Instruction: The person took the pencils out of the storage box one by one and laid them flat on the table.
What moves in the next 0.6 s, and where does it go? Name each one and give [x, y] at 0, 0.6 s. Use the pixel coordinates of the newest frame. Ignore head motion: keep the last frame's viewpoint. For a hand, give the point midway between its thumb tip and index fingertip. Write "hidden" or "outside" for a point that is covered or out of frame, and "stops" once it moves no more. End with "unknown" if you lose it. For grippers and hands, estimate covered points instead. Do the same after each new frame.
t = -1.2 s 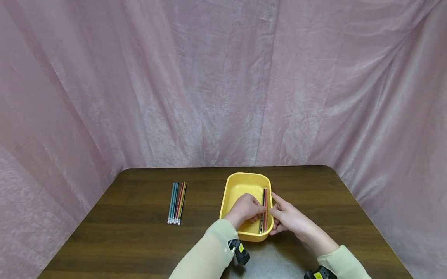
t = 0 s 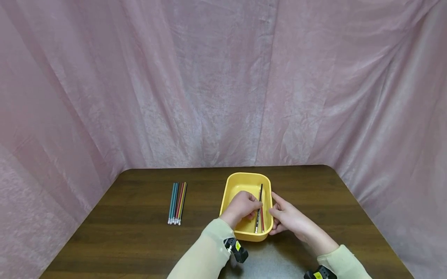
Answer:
black pencil: [258, 208] [251, 201]
left hand: [258, 207] [251, 198]

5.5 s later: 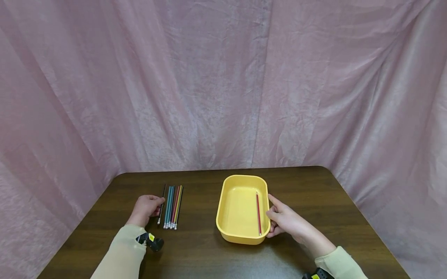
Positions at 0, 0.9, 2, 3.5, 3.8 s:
left hand: [162, 200] [163, 202] [164, 202] [177, 185] [186, 181]

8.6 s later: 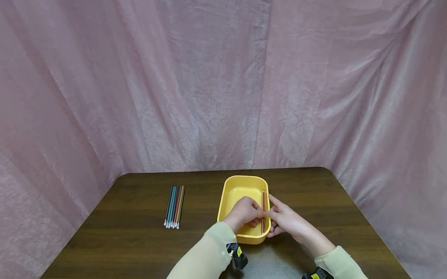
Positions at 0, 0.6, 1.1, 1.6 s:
red pencil: [263, 212] [264, 211] [259, 209] [251, 200]
left hand: [262, 215] [262, 214] [257, 209] [250, 202]

